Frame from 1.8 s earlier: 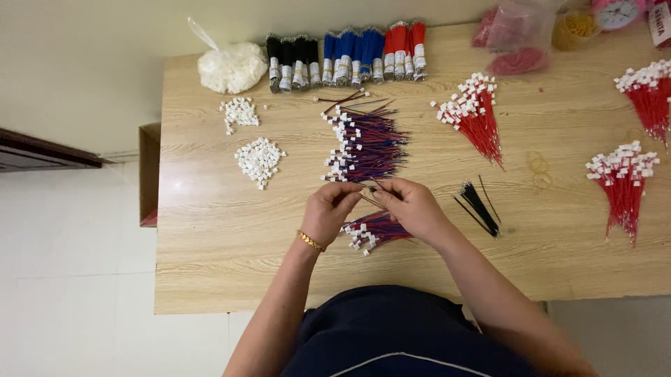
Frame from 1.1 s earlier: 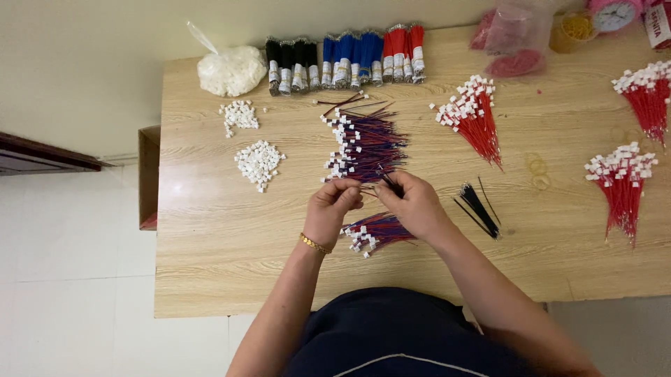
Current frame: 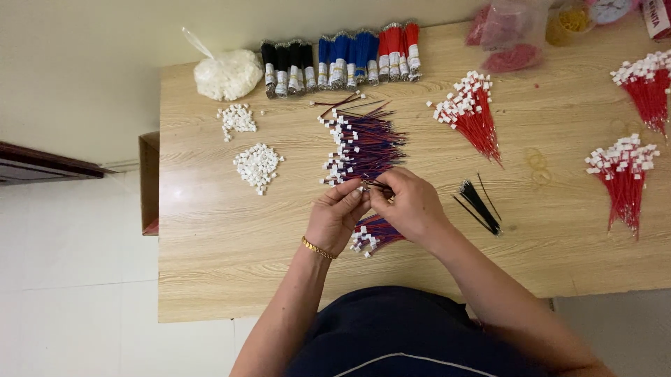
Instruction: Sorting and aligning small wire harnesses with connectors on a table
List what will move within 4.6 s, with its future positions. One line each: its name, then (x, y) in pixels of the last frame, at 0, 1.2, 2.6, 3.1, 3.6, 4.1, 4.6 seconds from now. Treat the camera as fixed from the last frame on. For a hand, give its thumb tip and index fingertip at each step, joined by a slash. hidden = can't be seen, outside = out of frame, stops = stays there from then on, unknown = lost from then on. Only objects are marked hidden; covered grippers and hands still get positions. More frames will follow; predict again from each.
small bunch of black wires: (383, 188) (407, 170) (407, 138) (381, 174) (381, 178) (386, 183) (382, 183)
wire harness with white connector: hidden (335, 227) (371, 209) (367, 186) (363, 183) (366, 193) (364, 187)
left hand: (358, 194)/(358, 183) (321, 225)/(319, 209) (344, 207)/(346, 203) (353, 179)/(353, 170) (347, 175)/(352, 171) (346, 180)/(350, 166) (347, 183)/(348, 169)
right hand: (372, 190)/(377, 188) (398, 168)/(392, 166) (405, 150)/(405, 145) (368, 179)/(367, 178) (360, 185)/(358, 178) (366, 189)/(367, 188) (364, 190)/(368, 192)

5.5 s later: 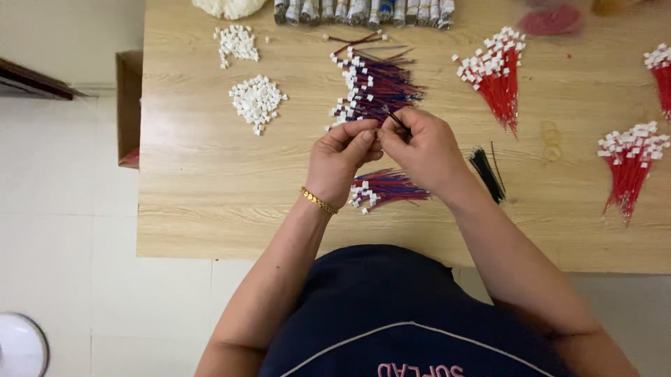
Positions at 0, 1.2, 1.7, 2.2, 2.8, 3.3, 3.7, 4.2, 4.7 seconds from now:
small bunch of black wires: (399, 125) (398, 154) (406, 151) (410, 144) (403, 144) (404, 146) (403, 141) (440, 119) (402, 149)
wire harness with white connector: (382, 135) (364, 143) hidden hidden hidden hidden hidden hidden hidden
wire harness with white connector: hidden (366, 170) (385, 149) (388, 146) (387, 146) (388, 151) (387, 146) (383, 139) hidden
wire harness with white connector: hidden hidden hidden hidden hidden hidden hidden (362, 168) (368, 149)
left hand: (368, 135)/(373, 124) (346, 176)/(351, 167) (372, 155)/(375, 141) (368, 147)/(373, 137) (366, 150)/(372, 142) (369, 152)/(374, 143) (373, 148)/(379, 139) (348, 174)/(350, 162) (357, 180)/(359, 166)
right hand: (378, 134)/(386, 138) (389, 153)/(386, 152) (389, 149)/(389, 148) (391, 145)/(394, 143) (390, 146)/(396, 144) (393, 147)/(399, 146) (388, 139)/(390, 142) (429, 116)/(428, 120) (393, 152)/(394, 146)

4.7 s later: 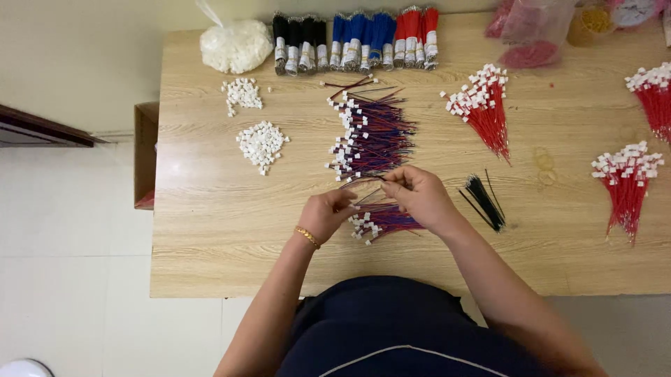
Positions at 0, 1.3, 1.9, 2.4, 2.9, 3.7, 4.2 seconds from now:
small bunch of black wires: (394, 183) (403, 178) (400, 178) (400, 177) (402, 176) (419, 143) (397, 186)
wire harness with white connector: (364, 183) (376, 176) (380, 178) (381, 178) (382, 179) (382, 150) hidden
left hand: (356, 213)/(357, 199) (363, 176)/(364, 168) (364, 180)/(368, 171) (365, 180)/(369, 172) (364, 181)/(368, 172) (357, 162)/(358, 150) (345, 213)/(343, 210)
right hand: (386, 186)/(386, 180) (388, 179)/(387, 175) (383, 180)/(389, 180) (382, 184)/(388, 182) (385, 182)/(387, 181) (415, 147)/(409, 144) (389, 185)/(387, 185)

